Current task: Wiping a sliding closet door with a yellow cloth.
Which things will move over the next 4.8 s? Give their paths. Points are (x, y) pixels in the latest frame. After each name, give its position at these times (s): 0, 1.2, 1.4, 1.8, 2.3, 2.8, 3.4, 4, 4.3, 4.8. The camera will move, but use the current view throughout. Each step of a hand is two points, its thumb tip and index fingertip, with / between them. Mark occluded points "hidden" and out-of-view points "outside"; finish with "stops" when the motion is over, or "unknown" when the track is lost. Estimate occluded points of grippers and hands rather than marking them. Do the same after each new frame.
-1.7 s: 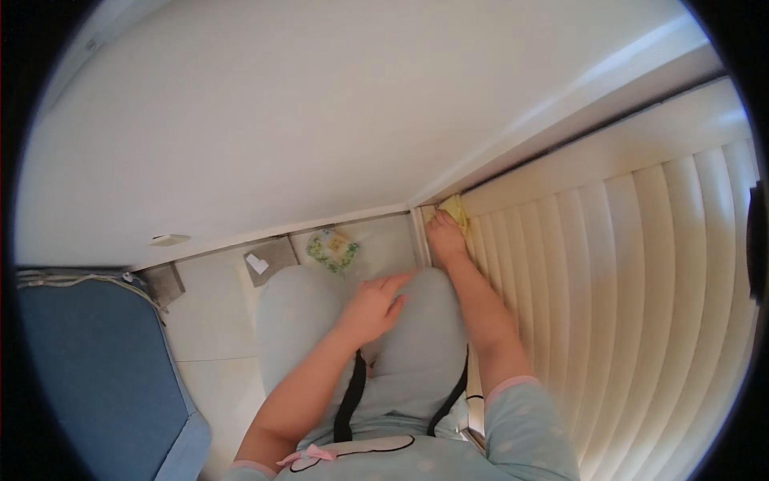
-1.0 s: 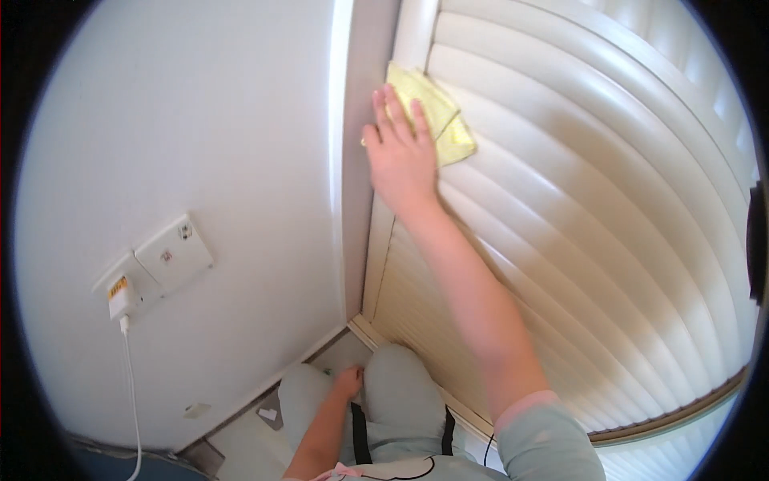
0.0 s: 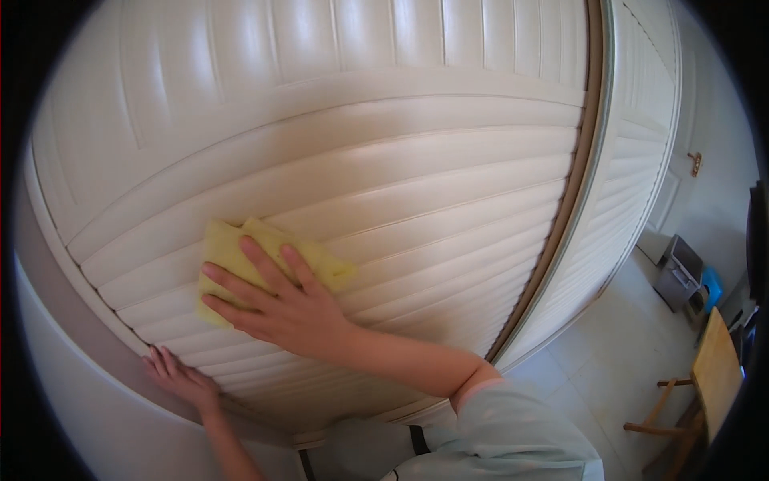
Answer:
yellow cloth: (264, 267) (527, 169) (449, 172) (152, 271) (528, 168) (178, 241) (479, 203) (207, 279) (154, 310) (498, 206)
left hand: (178, 364)/(157, 350) (185, 371)/(173, 353) (185, 372)/(174, 355) (187, 365)/(177, 351) (182, 372)/(171, 356) (180, 372)/(166, 354) (179, 370)/(170, 352) (175, 371)/(159, 358) (184, 369)/(161, 361) (173, 383)/(162, 370)
right hand: (252, 321)/(220, 292) (494, 188)/(523, 139) (406, 217)/(422, 149) (168, 327)/(121, 294) (491, 193)/(505, 144) (177, 315)/(132, 268) (445, 229)/(472, 173) (203, 329)/(179, 301) (149, 352)/(136, 335) (485, 228)/(479, 207)

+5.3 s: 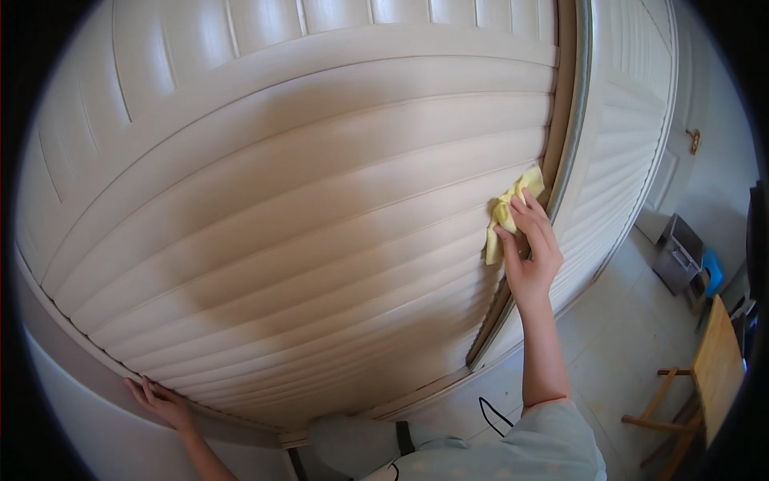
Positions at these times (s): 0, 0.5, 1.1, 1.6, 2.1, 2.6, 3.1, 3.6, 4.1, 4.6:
yellow cloth: (512, 208) (515, 213) (415, 240) (140, 327) (154, 331) (279, 290) (506, 230) (513, 231) (486, 243) (190, 342)
left hand: (150, 385)/(138, 375) (152, 387)/(139, 376) (158, 387)/(145, 380) (165, 376)/(148, 373) (172, 383)/(160, 383) (171, 386)/(165, 387) (164, 387)/(159, 386) (160, 388)/(156, 384) (166, 390)/(156, 385) (182, 384)/(164, 381)
right hand: (511, 227)/(511, 208) (505, 233)/(510, 207) (409, 272)/(390, 254) (142, 360)/(127, 349) (161, 356)/(146, 342) (283, 307)/(254, 300) (502, 251)/(501, 237) (507, 244)/(514, 223) (487, 263)/(480, 239) (200, 365)/(173, 353)

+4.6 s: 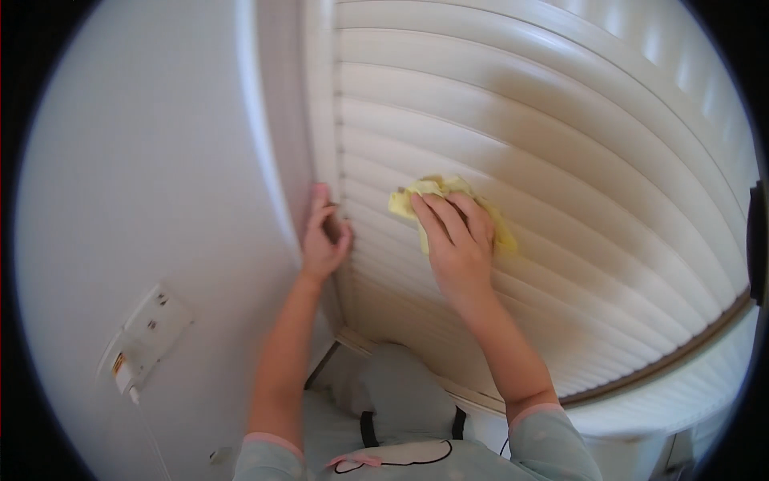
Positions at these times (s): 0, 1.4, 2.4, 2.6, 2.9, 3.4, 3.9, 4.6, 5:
yellow cloth: (451, 208) (632, 307) (654, 349) (646, 347) (644, 340) (652, 345) (574, 304) (485, 252) (429, 226)
left hand: (344, 223)/(332, 207) (323, 218)/(320, 209) (315, 214)/(312, 203) (317, 214)/(313, 202) (317, 214)/(314, 202) (319, 213)/(314, 201) (320, 211)/(317, 200) (333, 236)/(328, 216) (350, 244)/(341, 225)
right hand: (432, 232)/(424, 200) (613, 319)/(617, 313) (646, 361)/(657, 348) (639, 359)/(644, 348) (633, 349)/(641, 337) (640, 355)/(651, 338) (559, 314)/(564, 305) (461, 261)/(463, 242) (415, 239)/(405, 215)

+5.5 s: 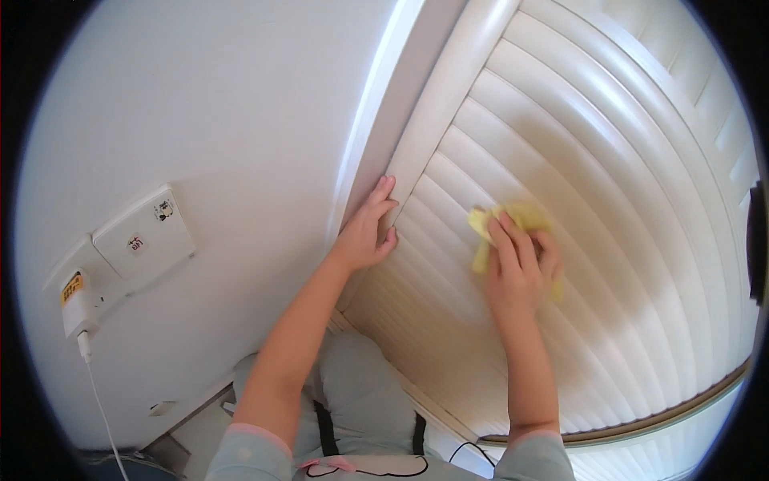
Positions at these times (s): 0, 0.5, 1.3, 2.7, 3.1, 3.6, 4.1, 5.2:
yellow cloth: (517, 238) (499, 223) (619, 425) (608, 402) (525, 298) (556, 346) (570, 366) (447, 207)
left hand: (392, 226)/(395, 201) (387, 225)/(389, 199) (372, 211)/(377, 190) (371, 212)/(375, 192) (382, 227)/(383, 207) (381, 226)/(382, 208) (371, 214)/(375, 198) (390, 230)/(380, 219)
right hand: (495, 239)/(493, 217) (484, 233)/(483, 210) (612, 430)/(624, 424) (596, 407)/(599, 397) (507, 307)/(507, 293) (547, 352)/(545, 342) (553, 370)/(554, 366) (426, 228)/(418, 207)

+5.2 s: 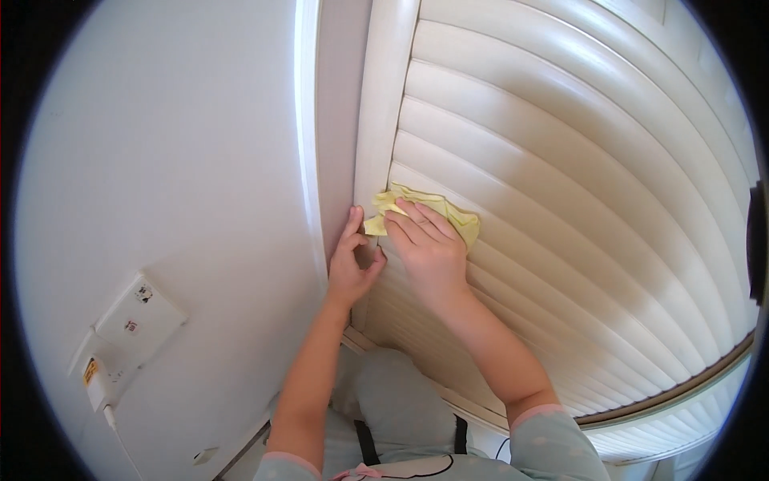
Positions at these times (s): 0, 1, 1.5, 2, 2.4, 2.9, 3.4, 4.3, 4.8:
yellow cloth: (425, 214) (535, 291) (440, 251) (418, 244) (564, 343) (611, 379) (622, 387) (619, 402) (625, 401)
left hand: (380, 248)/(366, 240) (378, 247)/(361, 240) (373, 272)/(361, 261) (375, 271)/(365, 263) (366, 270)/(358, 262) (352, 260)/(342, 249) (352, 256)/(343, 246) (355, 261)/(345, 252) (354, 260)/(346, 253)
right hand: (409, 241)/(395, 222) (511, 300)/(507, 288) (419, 273)/(414, 257) (403, 266)/(403, 253) (536, 352)/(539, 345) (591, 382)/(592, 381) (608, 392)/(610, 385) (607, 409)/(615, 398) (614, 404)/(619, 396)

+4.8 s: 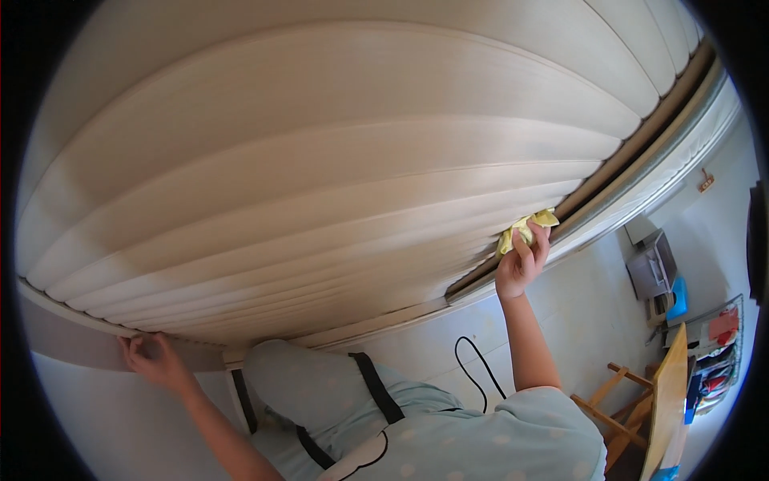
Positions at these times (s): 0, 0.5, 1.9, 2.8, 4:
yellow cloth: (526, 228) (378, 264) (146, 307) (202, 312) (376, 277)
left hand: (149, 333)/(139, 337) (159, 334)/(147, 336) (162, 325)/(139, 329) (168, 331)/(149, 335) (157, 332)/(137, 336)
right hand: (514, 239)/(512, 230) (371, 284)/(361, 287) (156, 330)/(141, 322) (202, 329)/(193, 327) (362, 300)/(351, 299)

